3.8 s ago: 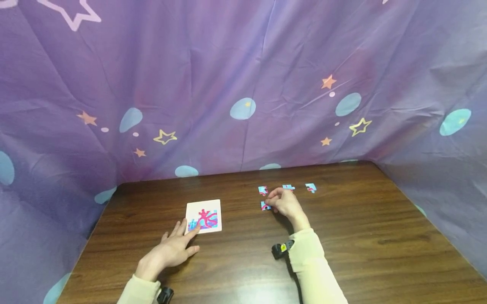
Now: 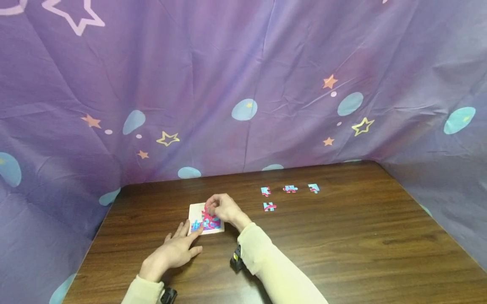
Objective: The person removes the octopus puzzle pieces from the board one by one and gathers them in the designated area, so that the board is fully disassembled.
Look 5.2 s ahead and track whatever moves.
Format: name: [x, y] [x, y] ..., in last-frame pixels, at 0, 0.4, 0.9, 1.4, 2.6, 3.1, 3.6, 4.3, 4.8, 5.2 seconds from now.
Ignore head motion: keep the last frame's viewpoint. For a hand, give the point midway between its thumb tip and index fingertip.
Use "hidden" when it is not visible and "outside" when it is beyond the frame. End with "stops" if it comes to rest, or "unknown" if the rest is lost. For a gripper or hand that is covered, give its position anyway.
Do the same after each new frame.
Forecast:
pink octopus center puzzle piece: [207, 215] [207, 214] [209, 213] [208, 212] [229, 210] [257, 205] [282, 202] [295, 202] stops
right hand: [216, 209] [213, 207] [215, 207] [216, 203] [234, 200] [261, 196] [286, 192] [299, 194] stops

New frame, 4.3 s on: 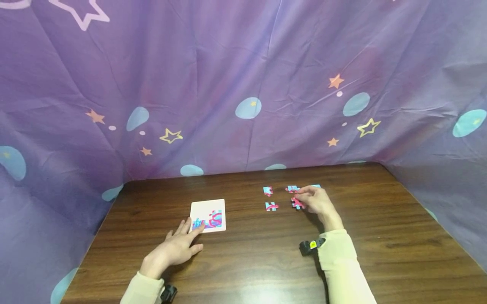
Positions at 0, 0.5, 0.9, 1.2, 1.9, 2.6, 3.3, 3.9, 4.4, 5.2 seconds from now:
right hand: [301, 194] [301, 194] [302, 191] [298, 190] [263, 194] [238, 209] [221, 214] [223, 214] [225, 213] [226, 210]

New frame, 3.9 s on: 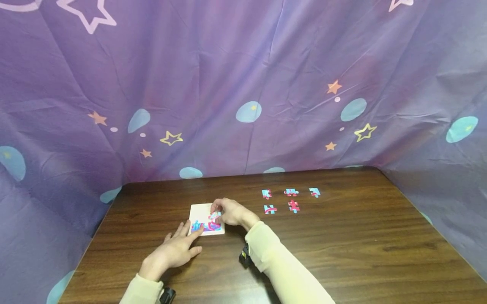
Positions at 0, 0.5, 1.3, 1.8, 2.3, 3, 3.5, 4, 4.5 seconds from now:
blue and pink edge puzzle piece: [215, 216] [216, 215] [217, 211] [225, 208] [243, 201] [282, 197] [311, 197] [317, 203] [316, 205]
right hand: [222, 216] [224, 215] [226, 213] [233, 208] [250, 201] [286, 195] [316, 193] [323, 199] [322, 201]

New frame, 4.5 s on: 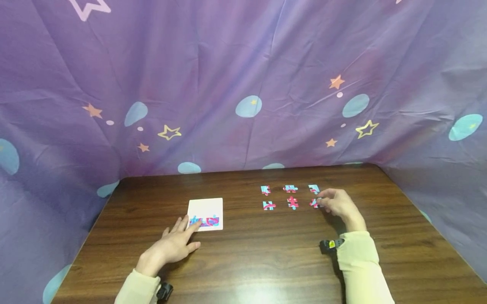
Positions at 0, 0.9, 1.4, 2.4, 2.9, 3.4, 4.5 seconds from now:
blue and purple corner puzzle piece: [194, 220] [194, 220] [194, 220] [194, 220] [194, 220] [194, 220] [233, 211]
right hand: [322, 198] [314, 187] [285, 187] [213, 213] [206, 219] [206, 214] [240, 205]

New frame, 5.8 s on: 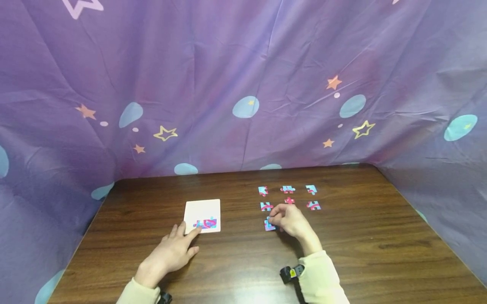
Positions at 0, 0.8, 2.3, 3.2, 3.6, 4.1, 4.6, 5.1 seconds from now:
blue, purple and pink edge puzzle piece: [202, 224] [202, 224] [200, 224] [201, 225] [200, 226] [199, 226] [199, 220] [212, 209]
left hand: [207, 235] [206, 233] [202, 222] [202, 223] unknown
right hand: [276, 217] [276, 210] [208, 220] [211, 224] [210, 224] [211, 225] [211, 218] [221, 206]

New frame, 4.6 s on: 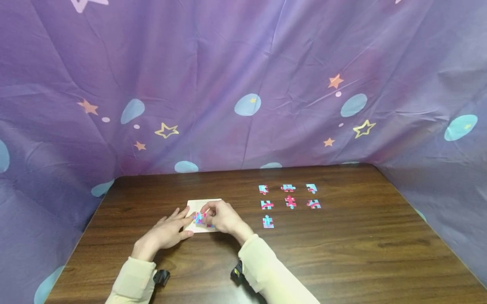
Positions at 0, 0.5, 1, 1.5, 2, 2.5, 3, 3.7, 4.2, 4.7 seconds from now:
blue, purple and pink edge puzzle piece: [199, 218] [213, 207] [247, 199] [283, 201] [289, 219] [294, 220] stops
right hand: [211, 216] [222, 204] [256, 194] [290, 196] [296, 214] [303, 215] [302, 212] [288, 206] [251, 212] [223, 217]

